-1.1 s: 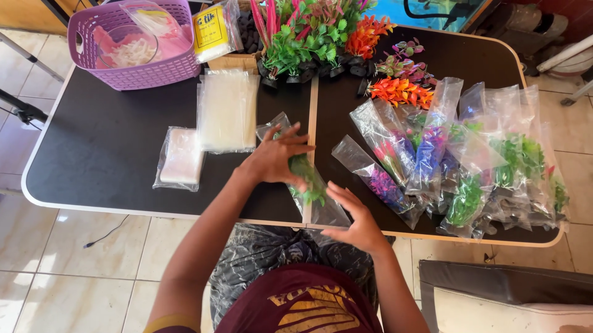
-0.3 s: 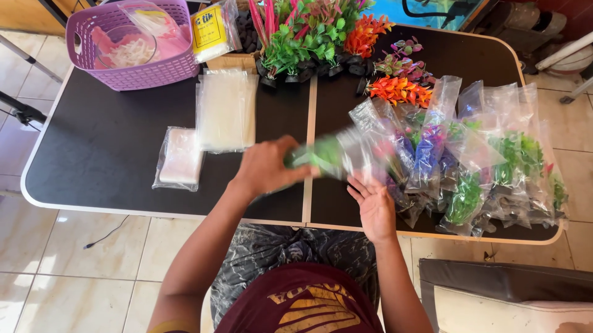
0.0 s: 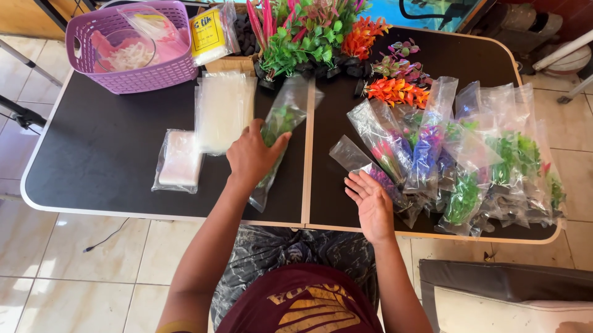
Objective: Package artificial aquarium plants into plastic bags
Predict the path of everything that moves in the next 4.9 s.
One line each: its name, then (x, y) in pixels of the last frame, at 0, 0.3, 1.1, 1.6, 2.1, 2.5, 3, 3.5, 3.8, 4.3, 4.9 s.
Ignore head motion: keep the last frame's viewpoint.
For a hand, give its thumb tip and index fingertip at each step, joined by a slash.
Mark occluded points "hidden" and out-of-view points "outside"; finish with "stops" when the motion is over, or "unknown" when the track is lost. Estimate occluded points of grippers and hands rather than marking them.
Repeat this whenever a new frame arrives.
bagged green plant: (278, 141) (277, 140) (268, 140) (267, 145) stops
empty clear plastic bag: hidden hidden hidden hidden hidden hidden (224, 116) (227, 132) (252, 161) (300, 188) (292, 171)
empty clear plastic bag: hidden hidden hidden hidden hidden hidden hidden (218, 109) (223, 106) (298, 140) (242, 106)
left hand: (291, 137)/(262, 126) (297, 154)/(283, 125) (302, 165)/(280, 137) (250, 142)/(241, 123) (235, 146)/(229, 130) (222, 145)/(230, 147) (227, 137)/(226, 139) (221, 136)/(216, 138) (211, 140)/(207, 138) (281, 155)/(269, 141) (240, 115)/(214, 99)
right hand: (381, 190)/(362, 171) (379, 191)/(361, 172) (377, 190)/(361, 172) (372, 189)/(360, 171) (368, 188)/(359, 171) (369, 189)/(360, 171) (368, 188)/(360, 171) (368, 189)/(360, 172) (364, 190)/(357, 172) (316, 216)/(319, 200) (321, 211)/(324, 201)

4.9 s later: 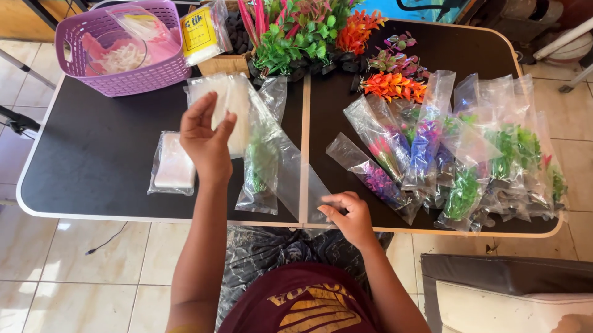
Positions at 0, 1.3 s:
empty clear plastic bag: (236, 106) (218, 114)
left hand: (234, 116)/(208, 100) (252, 158)/(253, 157)
right hand: (320, 210)/(322, 200) (362, 250)/(373, 251)

